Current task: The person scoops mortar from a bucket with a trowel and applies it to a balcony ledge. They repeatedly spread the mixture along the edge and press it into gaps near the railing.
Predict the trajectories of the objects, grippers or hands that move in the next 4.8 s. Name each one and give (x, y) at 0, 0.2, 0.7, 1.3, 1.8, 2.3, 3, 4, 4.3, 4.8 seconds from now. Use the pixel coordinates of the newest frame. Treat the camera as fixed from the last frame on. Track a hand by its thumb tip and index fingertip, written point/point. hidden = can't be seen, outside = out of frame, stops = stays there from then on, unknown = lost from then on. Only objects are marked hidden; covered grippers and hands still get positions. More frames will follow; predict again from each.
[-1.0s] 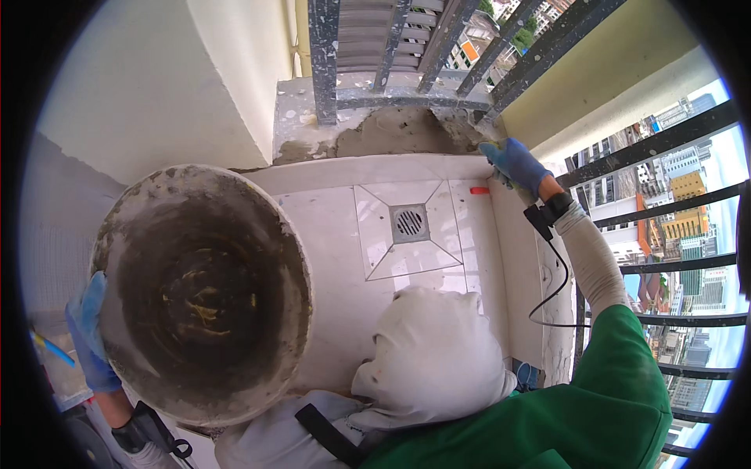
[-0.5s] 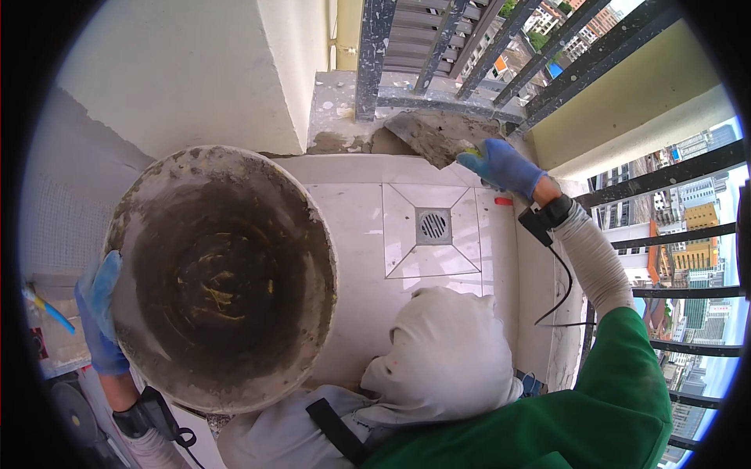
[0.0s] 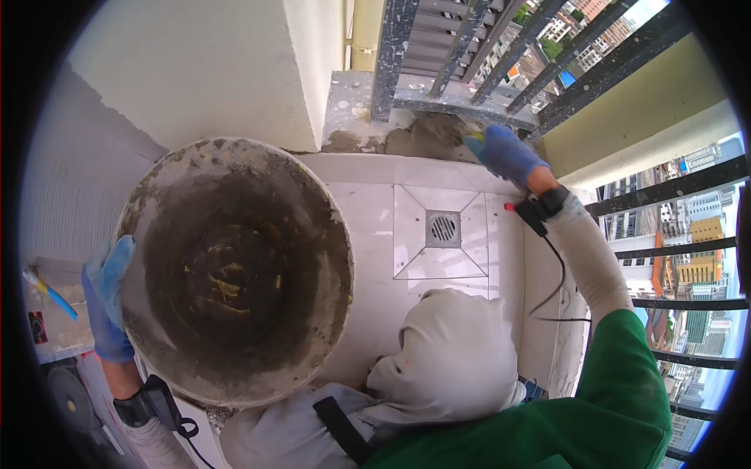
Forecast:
mortar-stained bucket: (235, 272) (230, 276) (230, 298) (253, 301) (263, 295) (272, 298) (278, 301) (258, 293) (239, 285) (244, 285)
trowel with yellow-green handle: (455, 132) (478, 156) (284, 258) (272, 292) (292, 236) (315, 207) hidden (299, 313) (398, 190) (452, 147)
left hand: (125, 259)/(132, 248) (126, 258)/(132, 235) (137, 252)/(138, 272) (172, 254)/(170, 242) (194, 238)/(187, 243) (198, 237)/(193, 242) (201, 254)/(197, 248) (149, 267)/(140, 285) (131, 278)/(136, 288) (132, 272)/(138, 270)
right hand: (468, 139)/(483, 152) (507, 186)/(515, 164) (367, 238)/(348, 235) (275, 311)/(272, 309) (286, 257)/(280, 255) (299, 244)/(286, 233) (328, 295)/(320, 288) (371, 272)/(355, 268) (465, 244)/(452, 217) (490, 171)/(483, 149)

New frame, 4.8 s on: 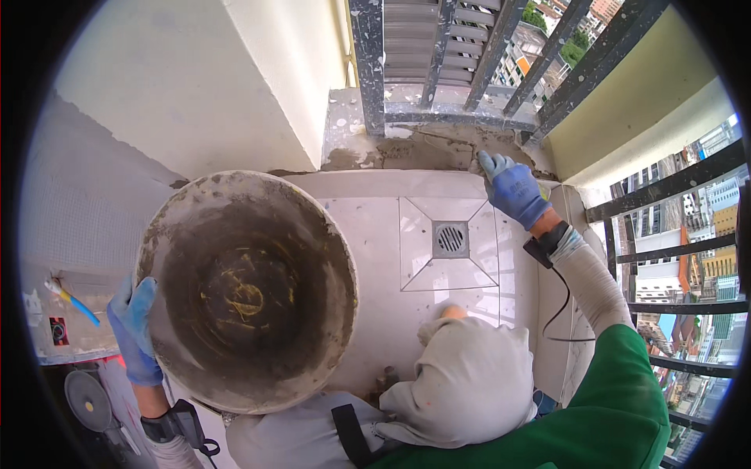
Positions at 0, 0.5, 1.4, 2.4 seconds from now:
trowel with yellow-green handle: (452, 152) (462, 152) (502, 149) (452, 158)
left hand: (144, 278)/(151, 277) (142, 277)/(152, 266) (134, 295)/(142, 274) (142, 275)/(149, 257)
right hand: (492, 175)/(484, 152) (493, 175)/(502, 164) (525, 156)/(541, 174) (469, 156)/(491, 179)

